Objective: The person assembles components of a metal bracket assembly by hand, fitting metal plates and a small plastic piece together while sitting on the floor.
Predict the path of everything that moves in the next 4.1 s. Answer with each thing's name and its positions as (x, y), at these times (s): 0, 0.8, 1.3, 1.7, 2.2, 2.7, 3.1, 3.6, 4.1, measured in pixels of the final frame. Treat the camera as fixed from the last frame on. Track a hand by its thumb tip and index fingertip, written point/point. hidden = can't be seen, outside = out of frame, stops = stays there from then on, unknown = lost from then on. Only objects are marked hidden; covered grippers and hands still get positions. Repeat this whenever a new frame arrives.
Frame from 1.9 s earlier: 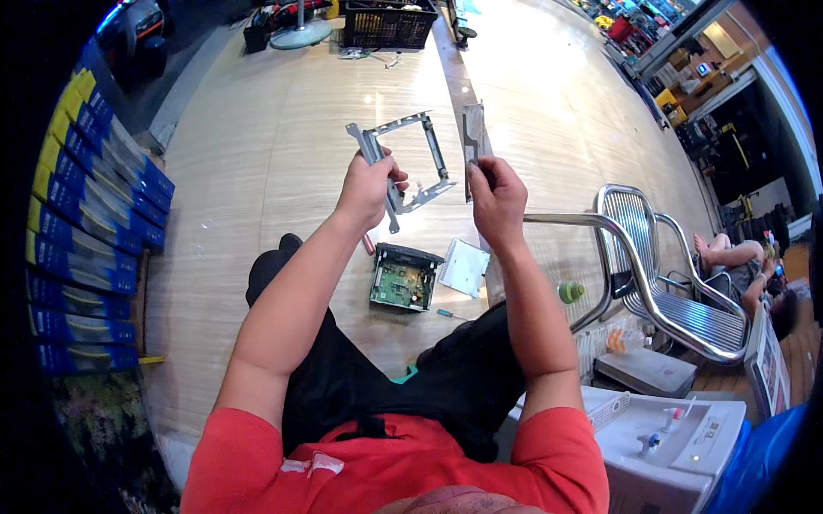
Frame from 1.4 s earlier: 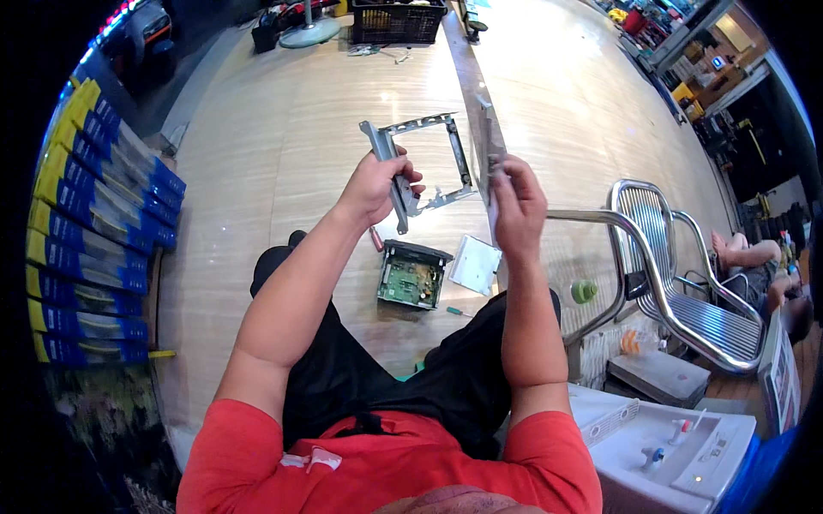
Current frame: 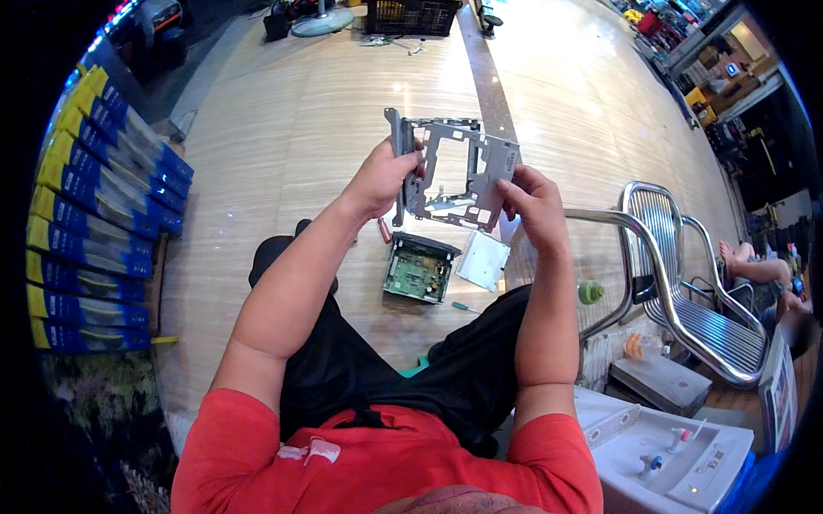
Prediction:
flat metal plate with cutouts: (465, 175) (458, 126) (483, 136) (483, 132) (553, 117) (475, 226) (402, 293) (361, 313) (367, 313)
long narrow metal bracket: (403, 163) (404, 138) (416, 143) (410, 143) (398, 166) (345, 338) (321, 329) stops
U-shaped metal frame: (450, 167) (448, 113) (459, 121) (456, 121) (458, 152) (391, 341) (364, 327) (360, 312) (359, 317)
left hand: (420, 155)/(427, 154) (418, 127)/(423, 124) (431, 129)/(434, 125) (422, 125)/(425, 120) (415, 145)/(420, 137) (362, 329)/(369, 322) (331, 304)/(344, 309) (305, 289)/(334, 295) (337, 316)/(341, 303)
right hand: (499, 184)/(497, 173) (470, 164)/(458, 157) (486, 163)/(483, 166) (507, 163)/(507, 156) (568, 165)/(557, 148) (487, 273)/(479, 263) (422, 328)/(416, 319) (380, 345)/(374, 338) (381, 348)/(385, 336)

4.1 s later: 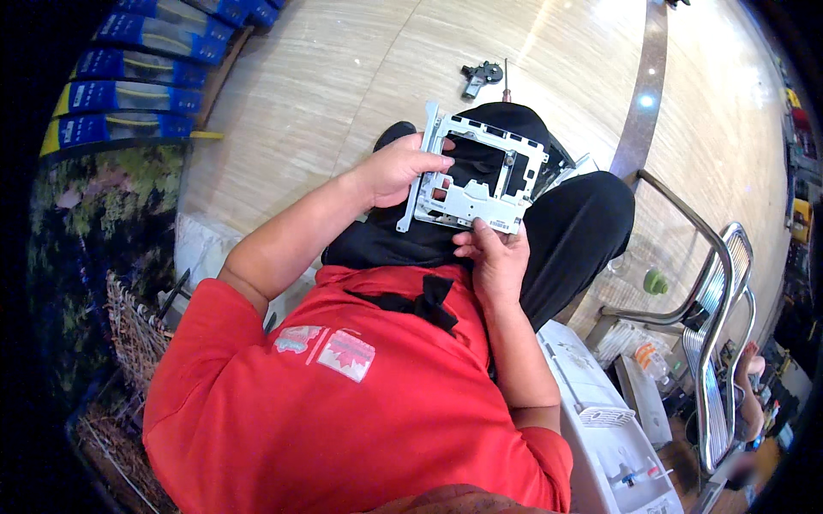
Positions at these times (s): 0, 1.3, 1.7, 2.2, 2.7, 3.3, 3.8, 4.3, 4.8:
flat metal plate with cutouts: (484, 173) (504, 165) (524, 160) (513, 165) (511, 165) (537, 171) (561, 178) (529, 174) (496, 171)
long narrow metal bracket: (419, 167) (430, 148) (432, 143) (436, 145) stops
U-shaped metal frame: (471, 173) (484, 161) (484, 150) (485, 153) (486, 153) (481, 152) (485, 154) stops
left hand: (449, 160)/(454, 149) (434, 100)/(464, 122) (427, 99)/(460, 118) (432, 100)/(466, 123) (431, 100)/(465, 120) (427, 101)/(461, 123) (420, 99)/(464, 116) (422, 103)/(465, 120) (428, 105)/(467, 120)
right hand: (482, 219)/(488, 207) (530, 219)/(523, 204) (542, 216)/(541, 196) (526, 218)/(524, 207) (518, 219)/(528, 202) (555, 225)/(562, 198) (565, 237)/(576, 207) (544, 229)/(552, 202) (519, 214)/(513, 203)

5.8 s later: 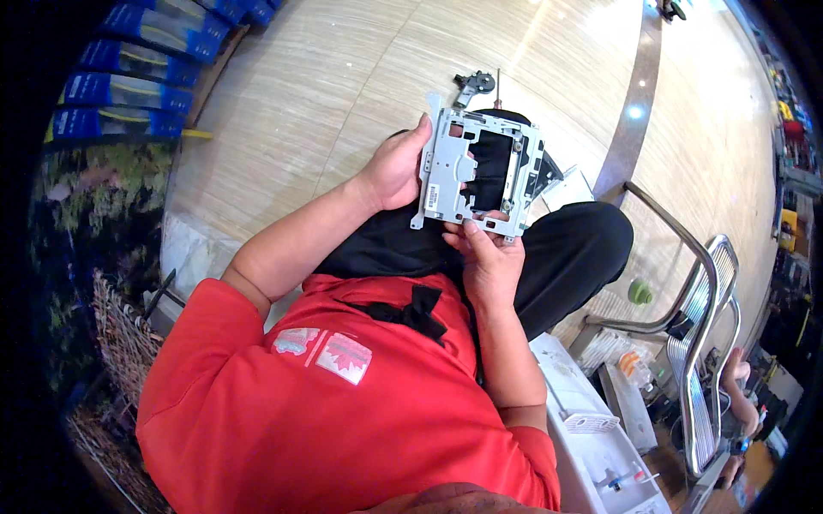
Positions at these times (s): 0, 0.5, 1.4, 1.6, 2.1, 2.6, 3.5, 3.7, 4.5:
flat metal plate with cutouts: (481, 173) (486, 171) (485, 175) (485, 174) (483, 170) (491, 173) (496, 154) (540, 128) (587, 158)
long narrow metal bracket: (426, 159) (427, 162) (430, 167) (430, 166) (429, 166) (439, 170) (434, 150) (469, 124) (546, 136)
U-shaped metal frame: (482, 167) (485, 167) (484, 172) (483, 171) (483, 167) (490, 167) (502, 148) (551, 128) (601, 163)
left hand: (422, 115)/(465, 133) (449, 154)/(466, 136) (455, 167)/(466, 137) (454, 167)/(465, 137) (450, 161)/(463, 136) (447, 135)/(476, 136) (454, 139)/(474, 123) (491, 112)/(516, 91) (557, 127)/(581, 118)
right hand: (472, 222)/(484, 214) (490, 215)/(498, 212) (493, 219)/(511, 209) (493, 220)/(518, 206) (511, 215)/(521, 203) (519, 210)/(519, 202) (551, 222)/(550, 188) (609, 200)/(588, 160) (621, 216)/(625, 186)

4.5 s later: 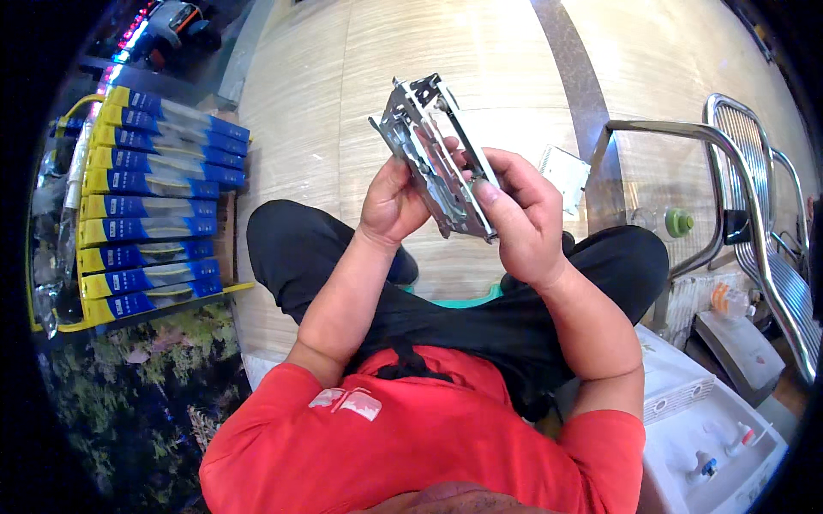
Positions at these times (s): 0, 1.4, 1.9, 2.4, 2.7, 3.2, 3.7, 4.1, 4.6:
flat metal plate with cutouts: (432, 159) (440, 165) (446, 163) (442, 162) (450, 166) (434, 144) (395, 141) (408, 136) (413, 145)
long narrow metal bracket: (405, 167) (424, 172) (433, 162) (414, 163) (423, 164) (418, 149) (386, 148) (400, 146) (405, 152)
U-shaped metal frame: (450, 152) (446, 135) (450, 140) (452, 131) (454, 131) (533, 111) (554, 179) (527, 231) (522, 228)
left hand: (398, 157)/(432, 125) (417, 145)/(445, 125) (418, 145)/(442, 128) (415, 146)/(445, 131) (421, 147)/(446, 131) (412, 147)/(440, 132) (372, 141)/(396, 121) (386, 142)/(411, 124) (386, 136)/(412, 118)
right hand: (484, 185)/(469, 155) (484, 175)/(479, 148) (488, 166)/(478, 146) (496, 152)/(485, 136) (491, 160)/(485, 139) (562, 115)/(564, 111) (584, 175)/(588, 179) (556, 242)/(554, 240) (552, 251)/(556, 251)

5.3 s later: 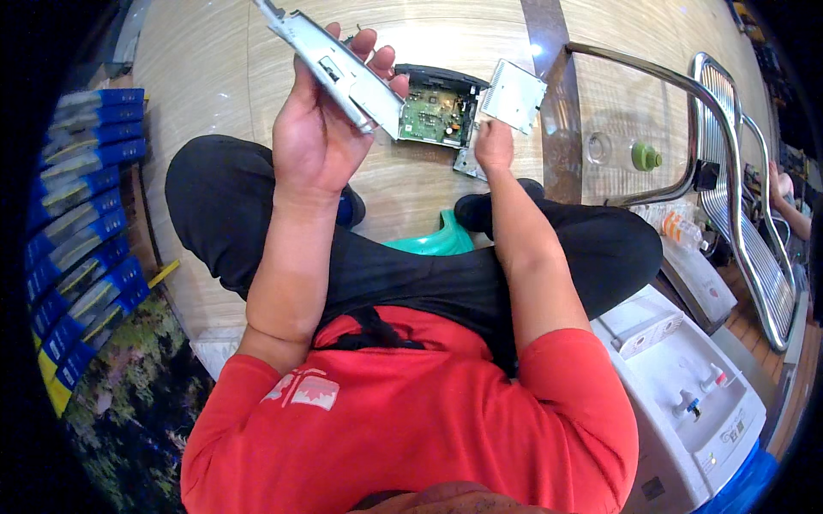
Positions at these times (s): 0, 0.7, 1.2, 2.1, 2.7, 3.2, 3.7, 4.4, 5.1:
flat metal plate with cutouts: (345, 69) (280, 78) (290, 75) (336, 62) (351, 65) (409, 47) (484, 115) (501, 100) (510, 107)
long narrow metal bracket: (325, 73) (271, 89) (279, 86) (320, 77) (345, 79) (385, 76) (425, 120) (432, 106) (448, 98)
open car stereo unit with green circuit board: (438, 107) (431, 88) (431, 90) (411, 85) stops
small green-handled screwdriver: (491, 154) (491, 154) (491, 154) (491, 154) (526, 122) (561, 92) (517, 88) (569, 80) (568, 98)
left hand: (294, 62)/(334, 26) (238, 84)/(268, 46) (253, 83)/(284, 45) (293, 64)/(329, 36) (323, 67)/(357, 42) (361, 55)/(398, 36) (426, 102)/(448, 90) (433, 115)/(440, 71) (473, 127)/(460, 77)
right hand: (481, 125)/(486, 129) (439, 116)/(439, 115) (451, 79)/(448, 69) (524, 162)/(527, 159) (481, 149)/(481, 146) (550, 87)/(552, 87) (501, 83)/(499, 72) (547, 76)/(531, 69) (543, 91)/(534, 90)

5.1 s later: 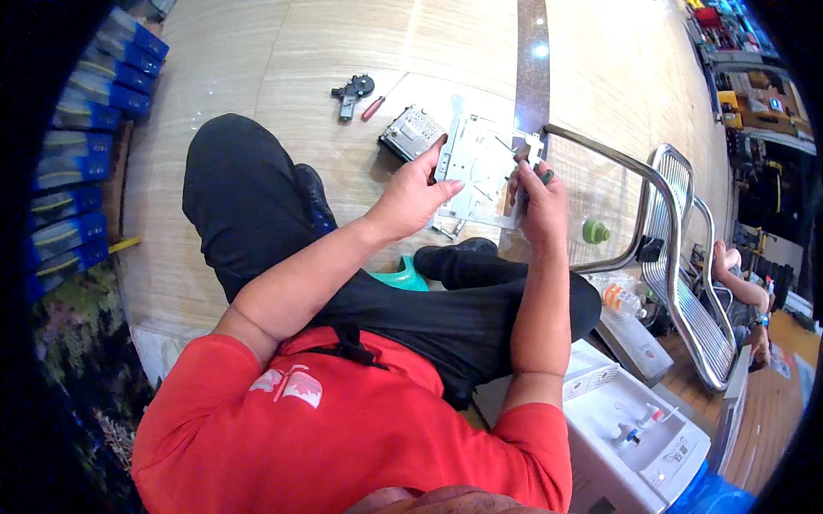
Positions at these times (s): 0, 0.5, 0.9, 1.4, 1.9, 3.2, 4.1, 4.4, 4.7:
small green-handled screwdriver: (543, 172) (541, 178) (547, 177) (555, 184) (562, 195) (558, 192) (555, 189) (554, 185) (551, 183)
left hand: (462, 183)/(460, 139) (451, 179)/(462, 151) (449, 177)/(456, 142) (448, 167)/(450, 130) (442, 160)/(452, 127) (441, 157)/(456, 127) (438, 153)/(454, 130) (425, 135)/(459, 127) (425, 132)/(461, 125)
right hand: (523, 163)/(515, 161) (519, 167)/(511, 160) (527, 164)/(514, 154) (531, 170)/(520, 159) (537, 178)/(528, 163) (539, 176)/(528, 161) (537, 173)/(525, 159) stops

